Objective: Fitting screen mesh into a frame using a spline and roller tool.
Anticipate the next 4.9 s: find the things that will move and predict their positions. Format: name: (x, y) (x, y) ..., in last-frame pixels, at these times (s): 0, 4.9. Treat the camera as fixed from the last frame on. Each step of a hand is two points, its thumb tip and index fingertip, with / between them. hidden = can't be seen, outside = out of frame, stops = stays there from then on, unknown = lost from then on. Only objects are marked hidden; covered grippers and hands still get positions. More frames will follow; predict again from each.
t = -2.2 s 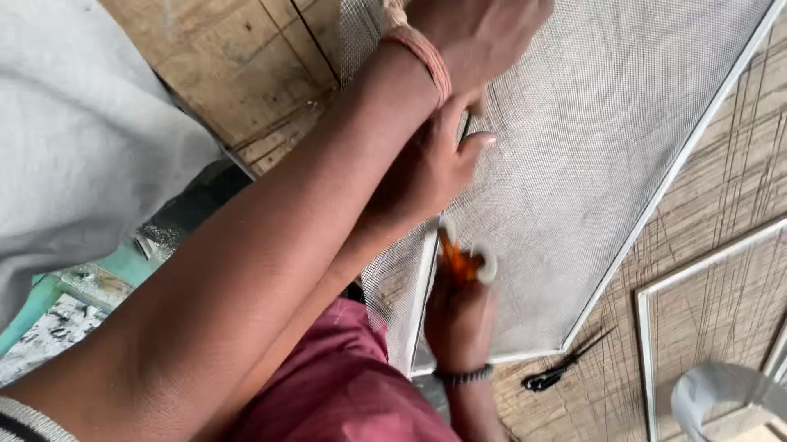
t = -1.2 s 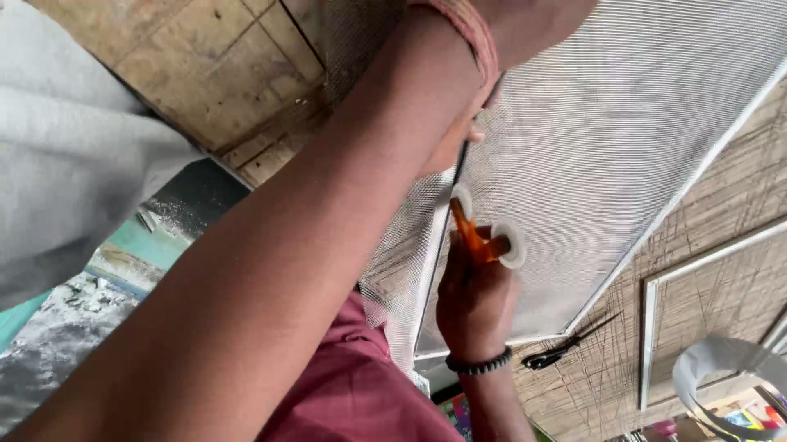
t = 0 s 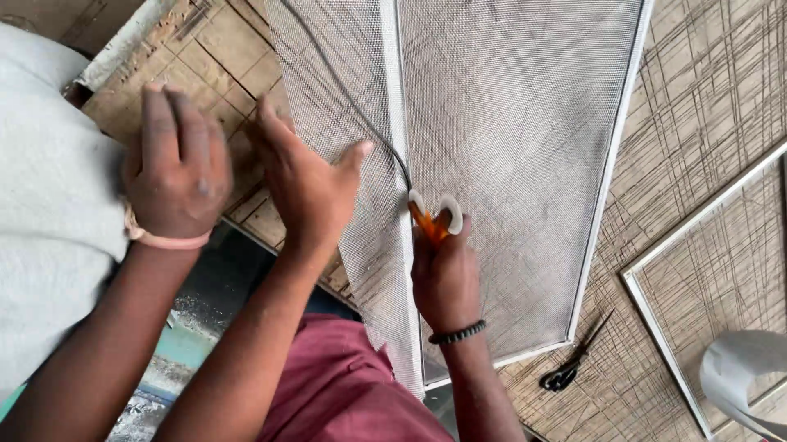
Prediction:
orange spline roller with two white wheels: (434, 227) (426, 160)
right hand: (419, 232)/(448, 213) (405, 156)/(431, 148)

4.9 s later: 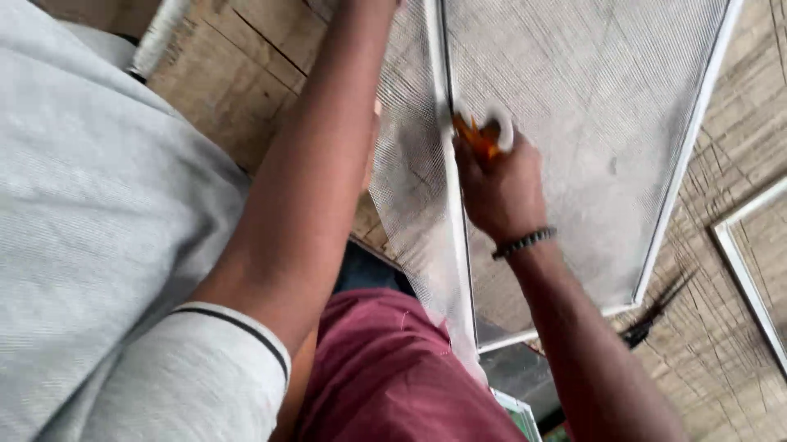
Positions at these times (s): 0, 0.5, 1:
orange spline roller with two white wheels: (482, 142) (463, 96) (451, 56)
right hand: (460, 140)/(485, 129) (438, 98)/(453, 97) (421, 49)/(460, 62)

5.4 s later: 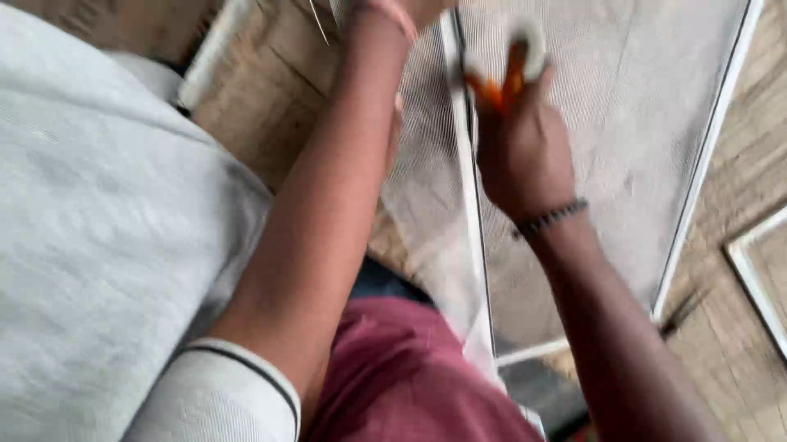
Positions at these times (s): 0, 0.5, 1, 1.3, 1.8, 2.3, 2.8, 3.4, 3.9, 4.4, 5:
orange spline roller with two white wheels: (502, 88) (491, 191) (486, 197) (483, 194) (485, 192) (494, 189) (487, 178) (488, 158) (493, 163) (486, 155) (486, 151)
black rubber spline cord: (459, 37) (459, 37) (459, 37) (465, 14) (516, 24) (435, 32) (431, 48) (464, 37) (416, 53) (455, 67) (461, 75)
right hand: (495, 94)/(552, 48) (473, 200)/(504, 177) (474, 209)/(511, 185) (472, 205)/(502, 185) (472, 201)/(501, 180) (482, 203)/(515, 173) (478, 202)/(526, 165) (472, 175)/(517, 147) (480, 182)/(541, 146) (475, 169)/(530, 133) (469, 164)/(518, 127)

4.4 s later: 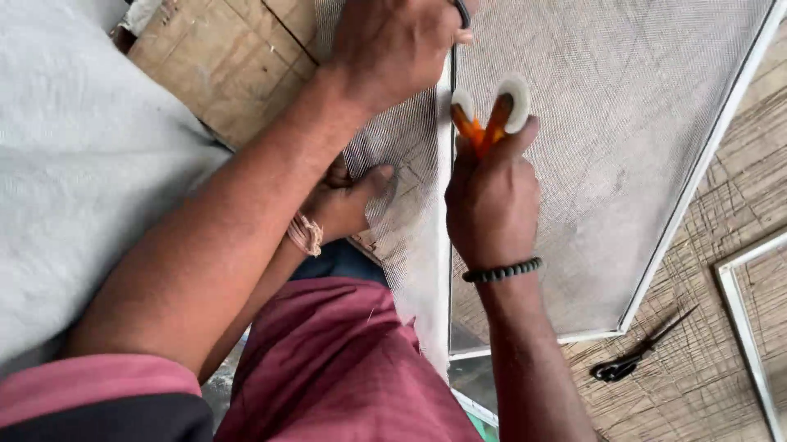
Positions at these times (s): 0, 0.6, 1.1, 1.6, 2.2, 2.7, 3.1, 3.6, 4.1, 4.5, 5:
orange spline roller with two white wheels: (484, 133) (484, 128) (478, 98) (484, 154) (486, 109) (483, 136) (482, 106) (486, 151) (485, 121) (482, 140) (479, 193)
black rubber spline cord: (464, 17) (473, 26) outside outside outside outside outside outside outside outside outside
left hand: (477, 21)/(439, 38) (464, 29)/(453, 30) (459, 16)/(454, 23) outside/(436, 26) (469, 9)/(444, 29) outside outside outside outside outside (465, 46)/(444, 15)
right hand: (470, 147)/(536, 115) (463, 140)/(525, 105) (462, 137)/(481, 122) (462, 167)/(499, 141) (461, 120)/(511, 73) (463, 145)/(509, 104) (460, 127)/(503, 89) (462, 156)/(501, 120) (465, 131)/(492, 119) (463, 148)/(513, 122) (460, 200)/(482, 186)

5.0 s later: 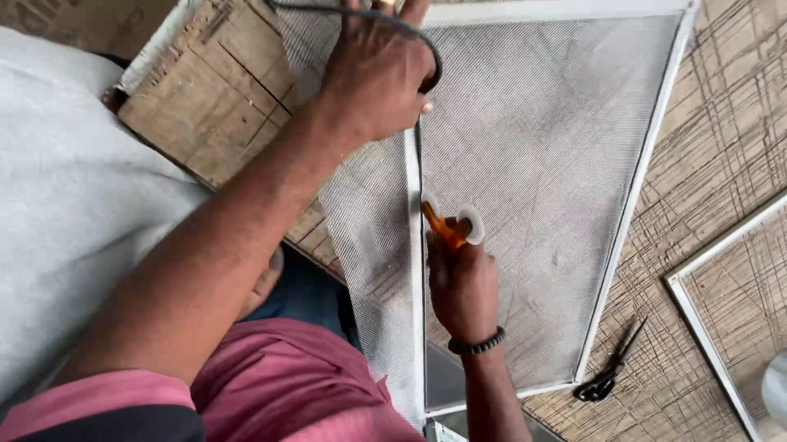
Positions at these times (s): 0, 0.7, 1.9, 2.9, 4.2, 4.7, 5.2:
orange spline roller with two white wheels: (450, 232) (447, 224) (438, 240) (443, 254) (449, 165) (439, 216) (436, 194)
black rubber spline cord: (428, 47) (454, 58) (437, 59) (444, 53) (406, 122) (432, 14) (394, 4)
left hand: (427, 105)/(406, 82) (414, 81)/(409, 87) (402, 70)/(406, 81) (414, 78)/(408, 94) (419, 62)/(419, 64) (431, 68)/(398, 56) (410, 45)/(398, 50)
right hand: (434, 240)/(452, 225) (435, 222)/(448, 215) (416, 231)/(434, 234) (422, 229)/(421, 245) (419, 155)/(423, 160) (413, 194)/(423, 221) (413, 163)/(417, 183)

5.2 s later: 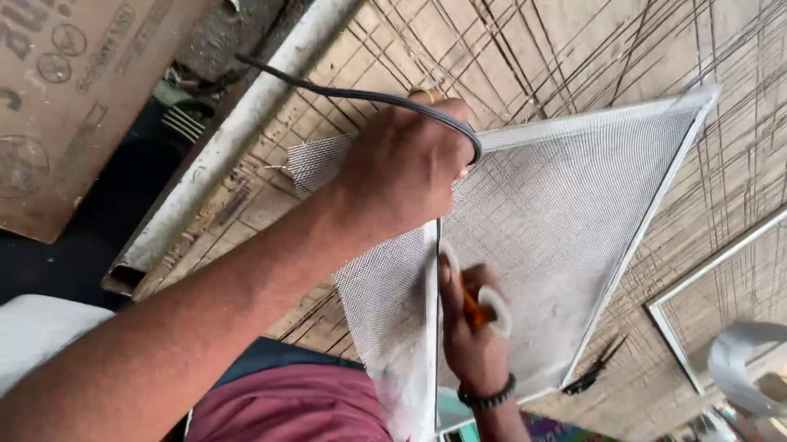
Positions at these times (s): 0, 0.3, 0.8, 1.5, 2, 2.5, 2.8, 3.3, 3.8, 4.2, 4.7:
orange spline roller with two white wheels: (473, 307) (472, 301) (478, 260) (490, 293) (483, 270) (502, 293) (502, 242) (497, 288) (559, 373) outside (548, 406)
white frame with screen mesh: (541, 252) (541, 252) (541, 252) (541, 252) (541, 252) (541, 252) (541, 252) (541, 252) (557, 261) (446, 230) (537, 296)
black rubber spline cord: (430, 112) (433, 94) (454, 121) (446, 145) (458, 144) (477, 135) (497, 134) (468, 137) (475, 166) hidden hidden
left hand: (448, 156)/(436, 170) (463, 154)/(444, 159) (474, 183)/(443, 188) (482, 171)/(476, 174) (482, 182)/(473, 179) (507, 175)/(478, 184) (507, 164)/(473, 177) (485, 178)/(472, 177) (221, 302)/(215, 289) (79, 368)/(76, 357) (343, 189)/(289, 178)
right hand: (446, 270)/(450, 287) (446, 260)/(457, 279) (449, 233)/(468, 255) (470, 273)/(482, 291) (465, 247)/(477, 267) (480, 266)/(493, 284) (479, 216)/(497, 245) (478, 270)/(488, 280) (526, 358)/(529, 364) outside (546, 401)/(555, 401)

